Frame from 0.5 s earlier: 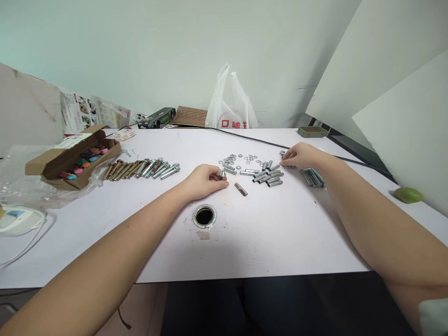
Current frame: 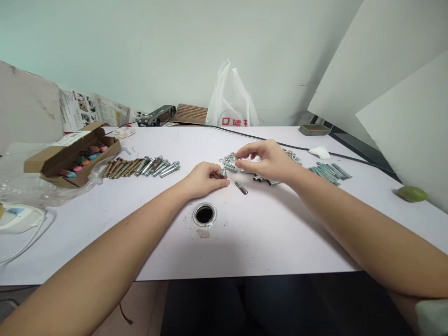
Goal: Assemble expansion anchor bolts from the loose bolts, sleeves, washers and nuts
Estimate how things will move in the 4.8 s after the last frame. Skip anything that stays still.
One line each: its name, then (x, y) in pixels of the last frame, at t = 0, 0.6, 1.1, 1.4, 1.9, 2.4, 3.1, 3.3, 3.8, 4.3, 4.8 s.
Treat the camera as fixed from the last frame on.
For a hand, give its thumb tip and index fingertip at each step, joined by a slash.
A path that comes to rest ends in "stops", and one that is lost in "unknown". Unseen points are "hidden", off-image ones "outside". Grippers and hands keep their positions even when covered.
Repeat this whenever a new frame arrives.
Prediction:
silver hex nut: (236, 161) (221, 167) (222, 171) (223, 170) (221, 171) (221, 170) (223, 171) (223, 173) (221, 173) (221, 172) hidden
right hand: (241, 162)/(238, 160) (224, 173)/(217, 170) (227, 174)/(215, 170) (223, 179)/(221, 167) (232, 159)/(225, 170) (223, 174)/(217, 171) (222, 180)/(221, 170) (223, 184)/(218, 169) (250, 148)/(254, 178) (256, 153)/(259, 176) (288, 141)/(293, 152)

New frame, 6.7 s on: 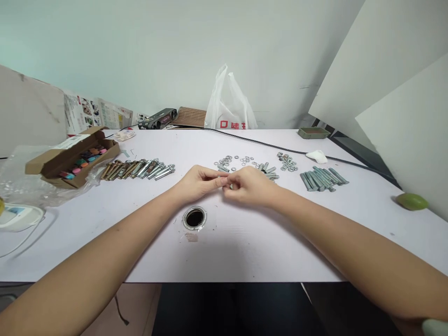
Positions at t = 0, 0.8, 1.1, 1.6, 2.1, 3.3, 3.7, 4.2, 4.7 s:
silver bolt: (228, 181) (214, 180) (215, 180) (216, 180) (216, 177) (215, 180) stops
slotted metal sleeve: hidden (223, 173) (220, 171) (218, 171) (216, 175) (215, 180) stops
right hand: (228, 190)/(235, 195) (227, 176)/(226, 175) (222, 174)/(217, 172) (222, 175)/(214, 173) (239, 164)/(238, 168) (218, 172)/(229, 180) (221, 168)/(228, 177) (216, 175)/(230, 185) (218, 173)/(225, 183)

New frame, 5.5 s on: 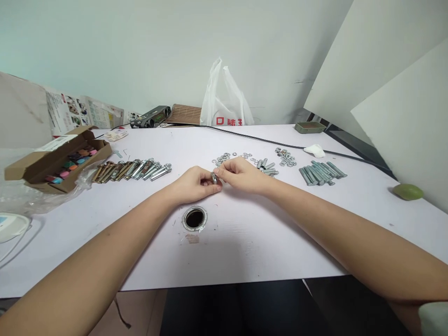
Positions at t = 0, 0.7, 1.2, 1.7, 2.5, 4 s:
small spring washer: hidden hidden (243, 158) (220, 169) (217, 173) hidden
left hand: (223, 189)/(211, 193) (225, 181)/(220, 183) (226, 182)/(221, 186) (227, 182)/(219, 187) (227, 182)/(222, 185) (223, 183)/(215, 190)
right hand: (214, 174)/(229, 182) (247, 163)/(252, 166) (245, 164)/(249, 166) (222, 169)/(234, 174) (235, 160)/(248, 165) (217, 175)/(213, 172)

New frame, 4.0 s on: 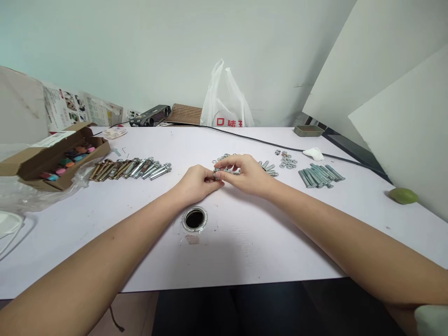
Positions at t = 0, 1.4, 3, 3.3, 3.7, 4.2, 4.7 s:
silver bolt: hidden hidden hidden hidden hidden (229, 176) (215, 175)
left hand: (224, 183)/(216, 191) (225, 183)/(218, 188) (134, 152)/(123, 154) (185, 157)/(183, 157) (196, 168)/(194, 169) (232, 174)/(228, 180) (222, 170)/(217, 176)
right hand: (219, 175)/(214, 172) (229, 159)/(228, 172) (294, 179)/(311, 176) unknown

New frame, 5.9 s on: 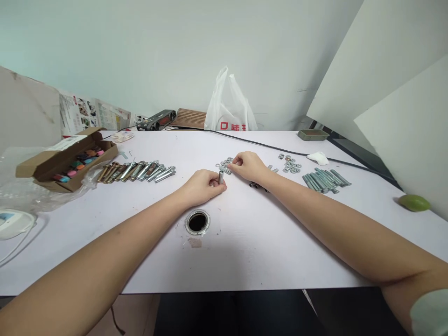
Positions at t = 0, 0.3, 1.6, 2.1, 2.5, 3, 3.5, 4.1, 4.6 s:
flat washer: hidden (229, 161) (220, 176) (221, 176) (222, 178) (221, 178) (221, 178) hidden hidden
small spring washer: hidden hidden hidden (249, 160) (222, 175) (221, 177) (221, 177) hidden hidden
silver hex nut: hidden hidden hidden hidden hidden hidden (277, 167) (221, 178) (221, 177)
right hand: (228, 167)/(234, 168) (228, 164)/(232, 168) (256, 167)/(260, 171) (251, 161)/(259, 167) (220, 175)/(239, 180) (271, 160)/(277, 162) (278, 171)/(279, 170) (224, 182)/(218, 180) (224, 179)/(227, 181)

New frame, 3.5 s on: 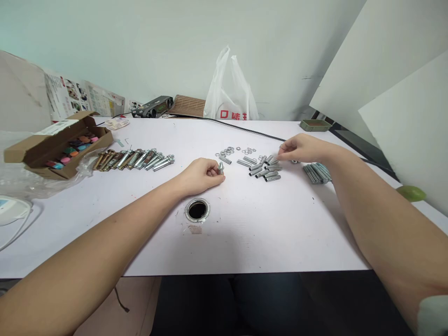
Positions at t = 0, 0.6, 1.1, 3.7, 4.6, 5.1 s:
silver hex nut: (278, 156) (220, 165) (220, 164) hidden hidden hidden
silver bolt: hidden hidden hidden hidden (228, 163) (217, 162)
right hand: (278, 160)/(279, 159) (224, 169)/(218, 168) (224, 166)/(227, 169) (285, 157)/(299, 157) (230, 165)/(233, 171) (230, 162)/(232, 164)

